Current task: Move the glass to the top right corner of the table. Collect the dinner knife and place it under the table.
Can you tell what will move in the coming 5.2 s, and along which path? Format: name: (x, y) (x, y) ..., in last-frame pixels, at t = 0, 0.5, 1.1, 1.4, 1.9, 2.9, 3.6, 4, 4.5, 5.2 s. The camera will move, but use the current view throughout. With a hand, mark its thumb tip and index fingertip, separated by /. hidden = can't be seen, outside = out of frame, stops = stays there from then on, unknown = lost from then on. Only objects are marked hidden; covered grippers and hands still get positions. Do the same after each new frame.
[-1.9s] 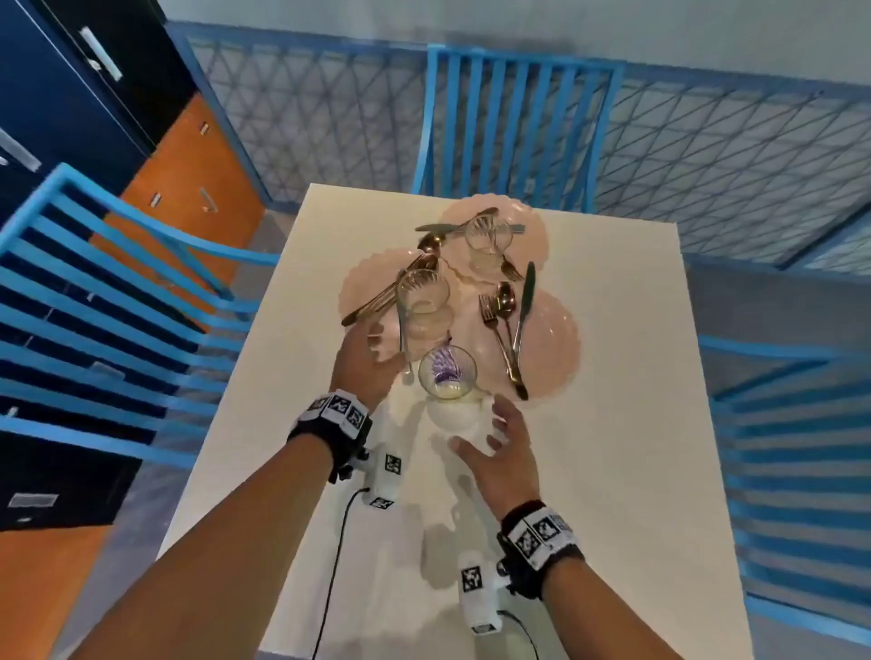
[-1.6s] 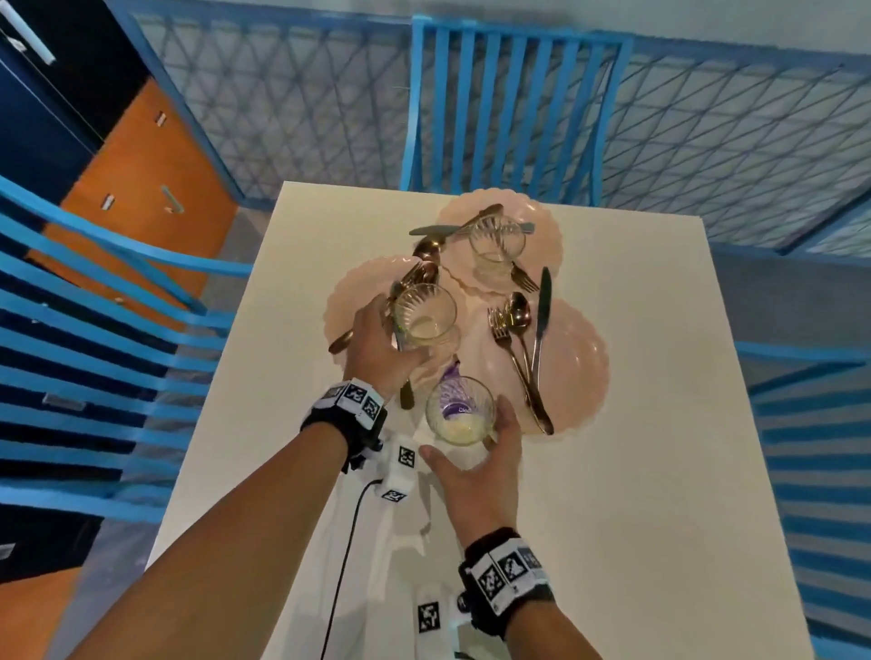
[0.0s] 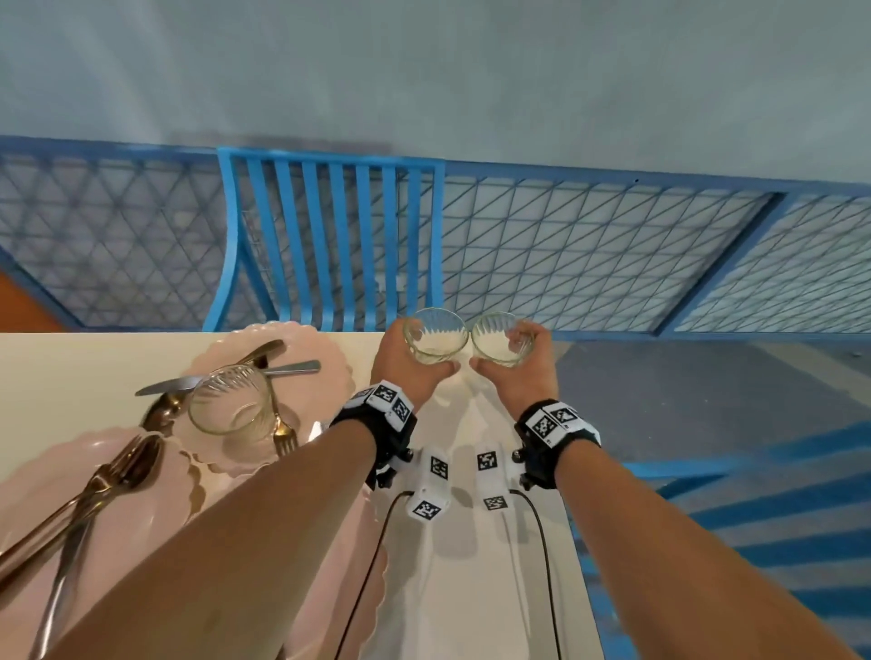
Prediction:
clear ribbed glass: (233, 404) (233, 404) hidden hidden hidden hidden hidden (473, 386) stops
silver dinner knife: (65, 572) (65, 572) (65, 572) (65, 572) (65, 572) (65, 572) (65, 572) (65, 572) (65, 572) (39, 612)
silver dinner knife: (303, 512) (303, 512) (303, 512) (303, 512) (303, 512) (303, 512) (303, 512) (303, 512) (303, 512) (321, 509)

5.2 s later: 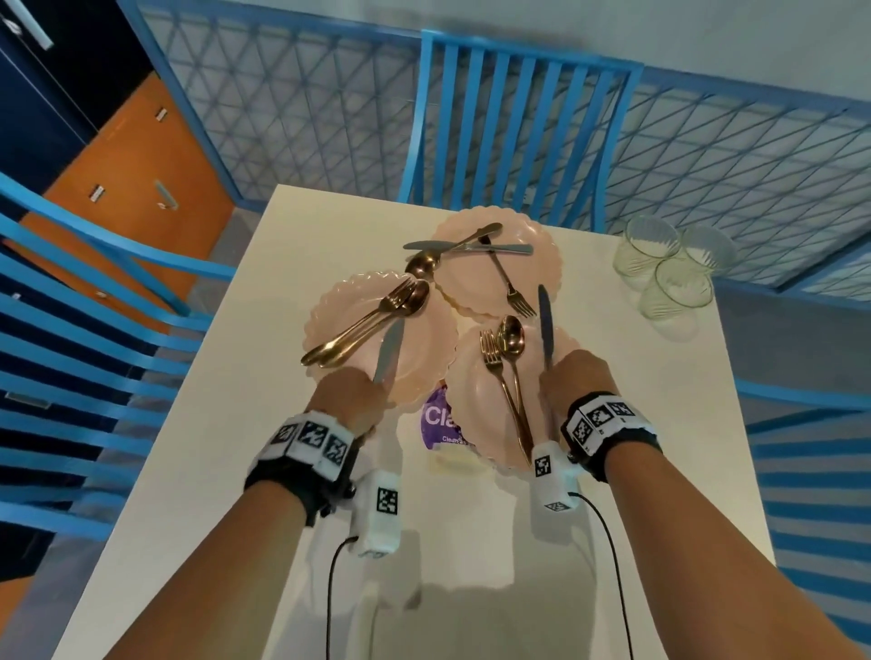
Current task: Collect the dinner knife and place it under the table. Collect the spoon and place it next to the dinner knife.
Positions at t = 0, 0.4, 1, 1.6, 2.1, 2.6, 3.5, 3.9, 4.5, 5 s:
silver dinner knife: (384, 373) (410, 372) (435, 342) (407, 310) (408, 316) (436, 363) hidden hidden hidden hidden
silver dinner knife: (548, 354) (481, 377) (446, 337) (413, 313) (416, 319) (441, 364) hidden hidden hidden hidden
silver dinner knife: (468, 248) (468, 248) (468, 248) (461, 250) (513, 265) (466, 356) hidden hidden hidden hidden
left hand: (386, 390)/(376, 410) (421, 391)/(429, 403) (431, 350)/(453, 365) (413, 315)/(427, 334) (416, 323)/(432, 338) (439, 365)/(461, 386) unknown
right hand: (550, 374)/(557, 383) (477, 392)/(478, 397) (485, 309)/(475, 318) (485, 244)/(485, 245) (531, 254)/(532, 257) (459, 374)/(471, 397) unknown

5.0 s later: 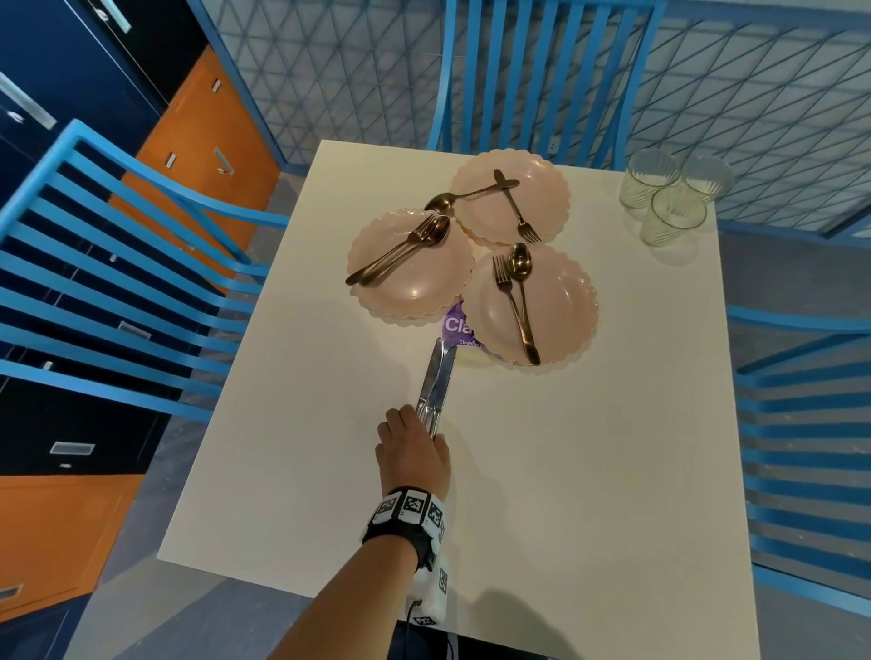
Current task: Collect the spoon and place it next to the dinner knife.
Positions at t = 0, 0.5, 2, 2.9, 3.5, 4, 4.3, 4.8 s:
gold spoon: (406, 253) (406, 253) (450, 258) (412, 227) (404, 210) (450, 243) (448, 261) hidden
gold spoon: (525, 299) (525, 299) (454, 257) (411, 227) (404, 209) (450, 244) (448, 262) hidden
gold spoon: (470, 193) (470, 193) (470, 193) (461, 197) (474, 140) (454, 241) (448, 262) hidden

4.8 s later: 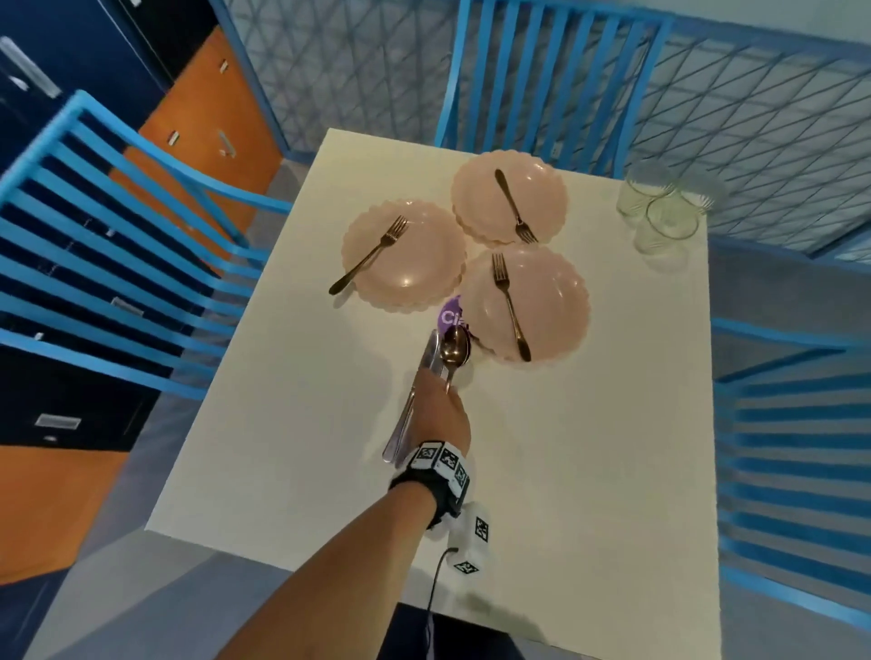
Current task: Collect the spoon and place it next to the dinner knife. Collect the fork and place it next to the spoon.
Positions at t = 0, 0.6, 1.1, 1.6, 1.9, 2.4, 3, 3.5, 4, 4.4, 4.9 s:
gold fork: (370, 254) (370, 254) (370, 254) (373, 251) (375, 249) (410, 228) (445, 226) (442, 214) (430, 201) (459, 198) (465, 217)
gold fork: (510, 305) (510, 305) (510, 305) (510, 305) (511, 303) (492, 263) (447, 224) (442, 214) (430, 201) (458, 198) (465, 217)
gold fork: (514, 207) (514, 207) (514, 207) (514, 207) (514, 207) (514, 207) (514, 207) (514, 209) (512, 185) (466, 196) (466, 219)

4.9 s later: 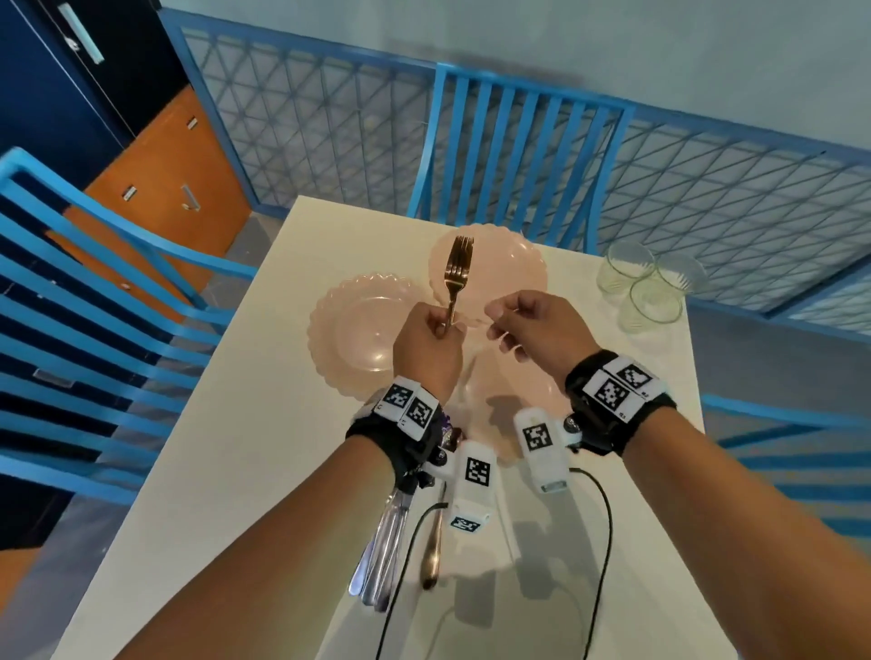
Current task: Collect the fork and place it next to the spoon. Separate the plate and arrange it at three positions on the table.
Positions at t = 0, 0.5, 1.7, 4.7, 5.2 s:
gold fork: (448, 310) hidden hidden (482, 536) (482, 536)
gold fork: (448, 310) hidden hidden (482, 536) (482, 536)
gold fork: (448, 310) hidden hidden (482, 536) (482, 536)
pink scalloped plate: (374, 335) (374, 335) (374, 335) (405, 297) (472, 334)
pink scalloped plate: (514, 395) (514, 395) (514, 395) (402, 313) (469, 346)
pink scalloped plate: (489, 272) (489, 272) (489, 272) (496, 270) (557, 352)

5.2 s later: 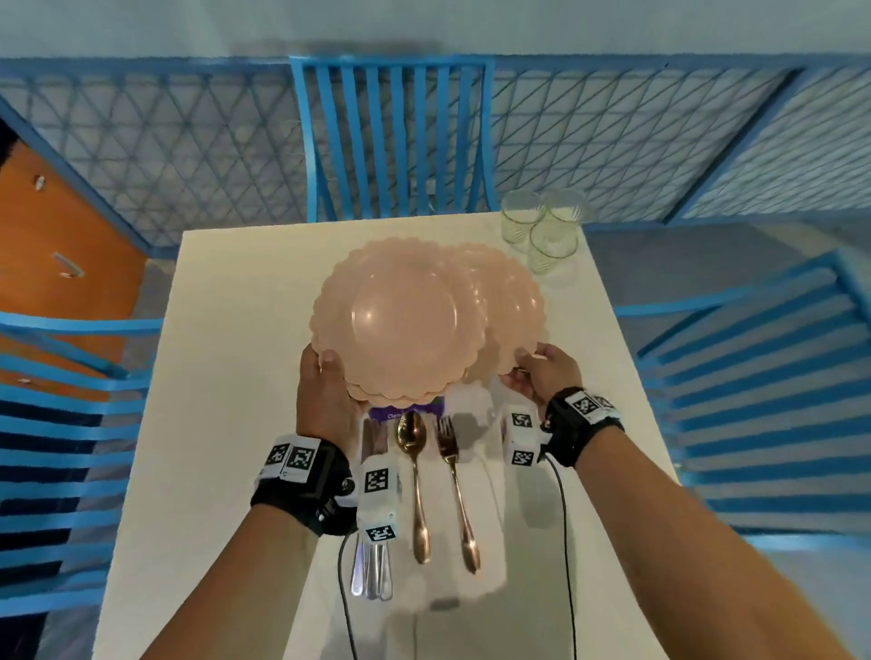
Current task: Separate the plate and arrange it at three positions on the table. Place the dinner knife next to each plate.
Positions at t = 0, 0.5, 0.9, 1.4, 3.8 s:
pink scalloped plate: (399, 318) (535, 391) (531, 400) (513, 410) hidden
pink scalloped plate: (399, 331) (518, 397) (513, 405) (498, 414) (394, 272)
pink scalloped plate: (487, 310) (584, 422) (590, 424) (585, 417) (585, 417)
left hand: (332, 354)/(335, 329) (468, 409)/(465, 381) (466, 416)/(470, 388) (441, 432)/(442, 400) unknown
right hand: (516, 357)/(523, 352) (629, 488)/(632, 484) (633, 494)/(634, 495) (637, 496)/(631, 528) unknown

